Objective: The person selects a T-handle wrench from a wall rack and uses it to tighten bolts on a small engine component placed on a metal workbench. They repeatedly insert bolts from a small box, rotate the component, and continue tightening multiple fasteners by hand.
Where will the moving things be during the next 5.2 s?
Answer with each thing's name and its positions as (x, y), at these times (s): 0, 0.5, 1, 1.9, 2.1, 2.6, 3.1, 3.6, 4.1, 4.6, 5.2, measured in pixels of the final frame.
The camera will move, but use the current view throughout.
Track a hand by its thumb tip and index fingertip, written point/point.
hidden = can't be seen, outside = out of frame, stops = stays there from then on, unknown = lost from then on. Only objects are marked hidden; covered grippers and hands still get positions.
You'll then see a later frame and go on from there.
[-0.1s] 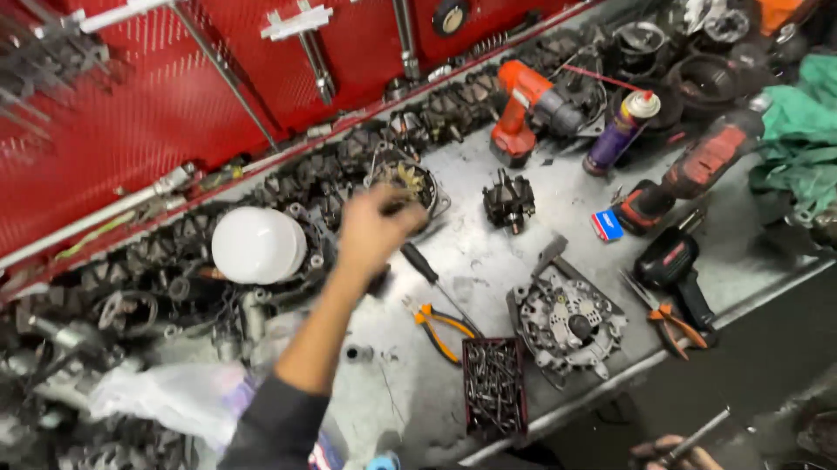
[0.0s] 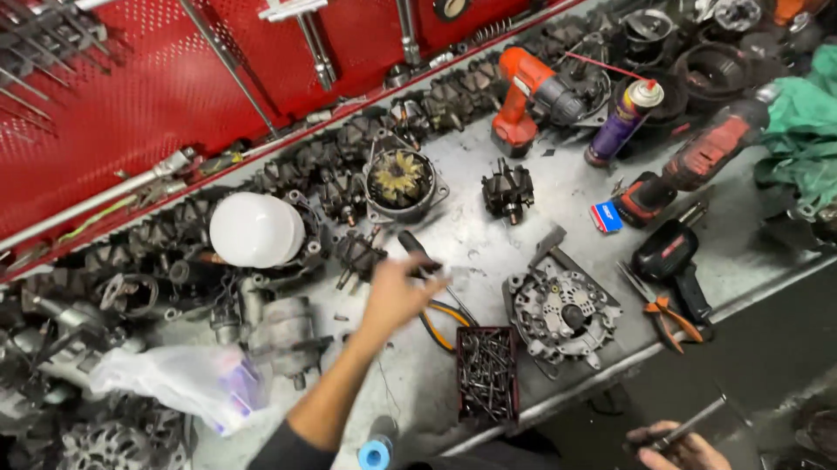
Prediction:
red box of bolts: (487, 373) (491, 381) (480, 366) (442, 370) stops
T-handle wrench: (693, 422) (703, 437) (739, 458) (626, 340) (621, 337) (617, 337) (616, 343) (611, 350) (617, 345) (618, 349) (614, 334)
silver alternator: (562, 313) (562, 313) (562, 313) (578, 324) (575, 318) (571, 316) (565, 314) (564, 317) (566, 315) (558, 315) (562, 324)
left hand: (449, 283)/(439, 267) (500, 377)/(478, 347) (502, 401)/(444, 343) (566, 375)/(563, 281) (562, 372)/(563, 286) (565, 366)/(562, 285) (557, 363)/(567, 286) (557, 365)/(571, 289) (558, 365)/(570, 287) (529, 360)/(549, 263) (561, 377)/(561, 280)
right hand: (648, 460)/(655, 432) outside/(667, 459) (706, 469)/(701, 450) (576, 339)/(602, 333) (572, 335)/(597, 329) (574, 335)/(594, 321) (570, 336)/(605, 345) (567, 333)/(595, 351) (571, 329)/(600, 349) (578, 344)/(605, 349) (570, 339)/(597, 331)

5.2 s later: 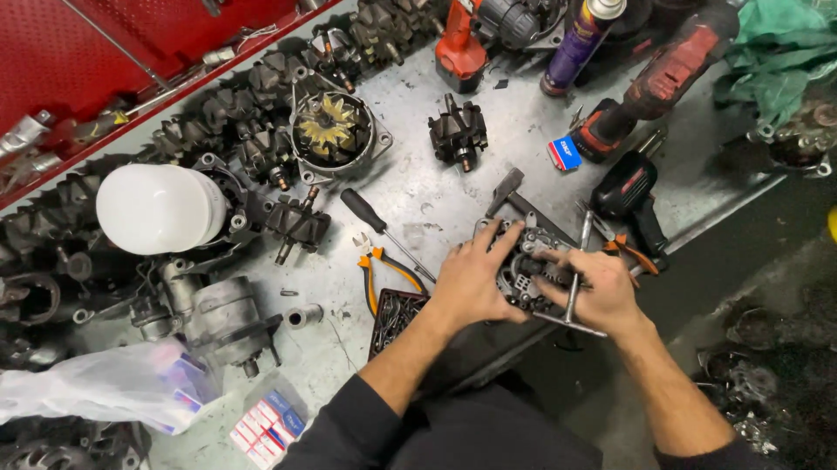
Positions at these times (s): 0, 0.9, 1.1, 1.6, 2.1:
T-handle wrench: (577, 277) (730, 373) (713, 402) (647, 411) (725, 415)
silver alternator: (523, 270) (539, 260) stops
left hand: (524, 326)/(521, 222) (544, 316)/(502, 244) (534, 311)/(495, 244) (643, 420)/(642, 395) (726, 449)/(688, 423)
right hand: (532, 285)/(559, 275) (726, 326)/(696, 338) (708, 370)/(682, 377) (655, 391)/(633, 399) (707, 404)/(668, 421)

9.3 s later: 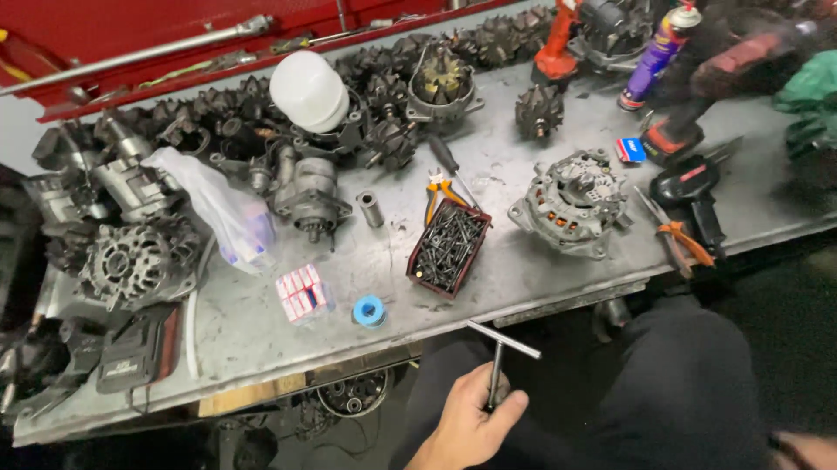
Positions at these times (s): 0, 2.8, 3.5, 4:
T-handle wrench: (497, 368) hidden (625, 199) (659, 219)
long steel bolt: hidden hidden (540, 236) (554, 185)
right hand: (774, 431)/(765, 401) (654, 241)/(645, 237) (594, 199)/(597, 202) (635, 208)/(636, 205)

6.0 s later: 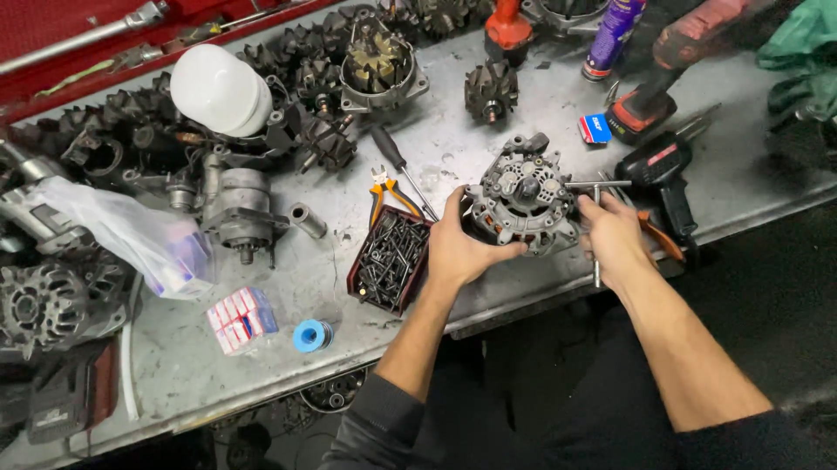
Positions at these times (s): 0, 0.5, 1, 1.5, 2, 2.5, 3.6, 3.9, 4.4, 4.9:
T-handle wrench: (596, 219) (609, 236) (609, 219) (613, 219) (616, 220) (619, 217) (612, 218) (612, 219) (612, 217) (617, 212)
silver alternator: (523, 200) (523, 227) (529, 235) stops
long steel bolt: hidden hidden hidden hidden hidden hidden hidden hidden (408, 217) (455, 237)
left hand: (523, 253)/(467, 190) (517, 286)/(455, 217) (380, 283)/(374, 273) (350, 271)/(355, 265) (386, 279)/(380, 263) (397, 273)/(393, 243) (403, 250)/(404, 251) (381, 237)/(387, 224) (401, 222)/(406, 214) (448, 246)/(440, 205)
right hand: (584, 196)/(581, 204) (596, 227)/(589, 218) (598, 230)/(594, 220) (601, 232)/(601, 221) (603, 234)/(602, 223) (603, 233)/(603, 222) (596, 233)/(599, 223) (596, 234)/(599, 222) (594, 232)/(599, 220) (595, 219)/(599, 223)

